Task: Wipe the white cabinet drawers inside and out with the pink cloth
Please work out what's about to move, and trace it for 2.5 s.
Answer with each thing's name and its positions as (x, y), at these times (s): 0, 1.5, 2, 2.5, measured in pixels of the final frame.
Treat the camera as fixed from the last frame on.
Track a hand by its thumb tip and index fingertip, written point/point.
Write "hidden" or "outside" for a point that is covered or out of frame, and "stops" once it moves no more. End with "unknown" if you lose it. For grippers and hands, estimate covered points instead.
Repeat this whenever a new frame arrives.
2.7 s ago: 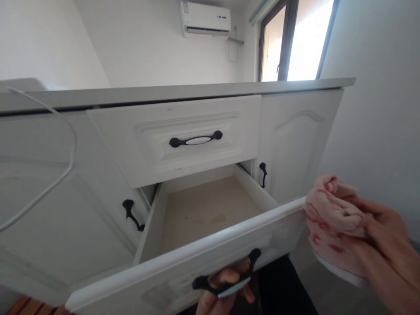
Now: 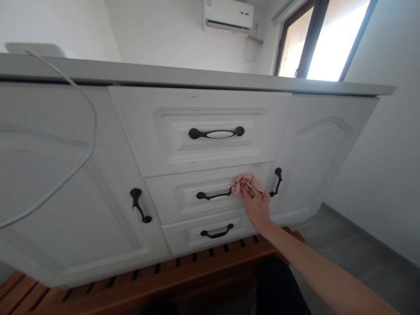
pink cloth: (247, 185) (227, 207) (251, 217) (264, 260)
right hand: (247, 193)/(240, 183) (235, 211)/(218, 211) (262, 224)/(246, 216) (270, 274)/(259, 259)

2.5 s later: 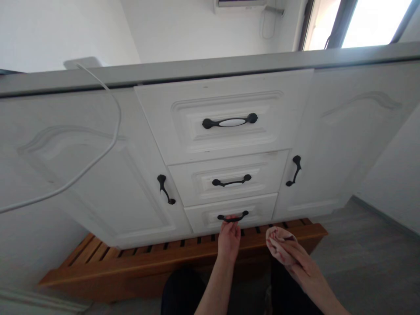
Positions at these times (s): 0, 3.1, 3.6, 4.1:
pink cloth: (280, 244) (271, 225) (246, 200) (212, 215)
white drawer with black handle: (232, 215) (242, 293) (248, 293) (237, 298)
left hand: (233, 221)/(229, 218) (246, 294)/(259, 309) (246, 295)/(260, 310) (246, 296)/(262, 312)
right hand: (285, 257)/(274, 243) (277, 235)/(273, 237) (246, 208)/(241, 205) (207, 210)/(207, 210)

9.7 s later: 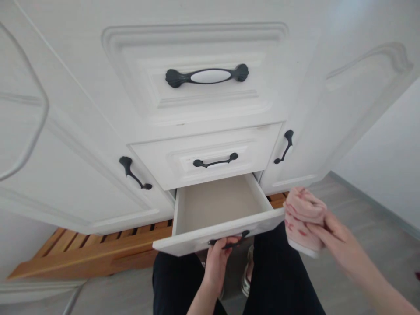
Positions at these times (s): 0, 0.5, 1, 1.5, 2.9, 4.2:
pink cloth: hidden (212, 184) (173, 209) (186, 208) (245, 193) (182, 213)
white drawer with black handle: (227, 237) (222, 197) (218, 195) stops
left hand: (226, 236)/(233, 242) (218, 210)/(221, 204) unknown

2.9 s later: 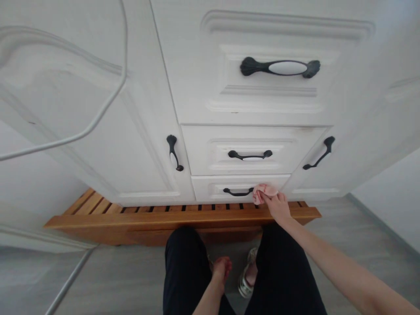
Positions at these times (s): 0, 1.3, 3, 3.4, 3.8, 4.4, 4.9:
pink cloth: (264, 192) (200, 200) (279, 227) (287, 271) (287, 284) (282, 269) (296, 280)
left hand: (227, 256)/(229, 258) (224, 258)/(226, 258) (234, 263)/(233, 261) (263, 244)/(271, 245) (253, 243)/(276, 248) (263, 247)/(256, 237) (254, 253)/(256, 238)
right hand: (269, 197)/(260, 191) (198, 207)/(194, 206) (279, 219)/(272, 212) (287, 243)/(272, 251) (297, 253)/(276, 247) (300, 276)/(278, 262) (304, 261)/(299, 257)

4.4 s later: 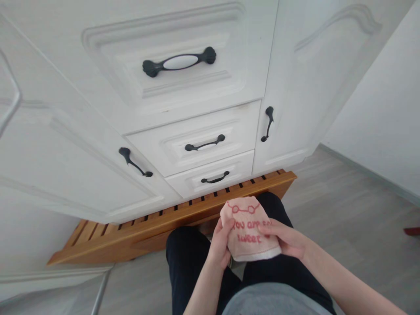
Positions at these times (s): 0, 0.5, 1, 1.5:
pink cloth: (249, 229) (257, 233) (245, 224) (235, 210)
left hand: (234, 218)/(231, 212) (224, 225)/(224, 213) (243, 215)/(234, 204) (237, 212)/(223, 201)
right hand: (258, 229)/(246, 225) (262, 217)/(260, 216) (251, 195)/(242, 206) (241, 210)/(240, 202)

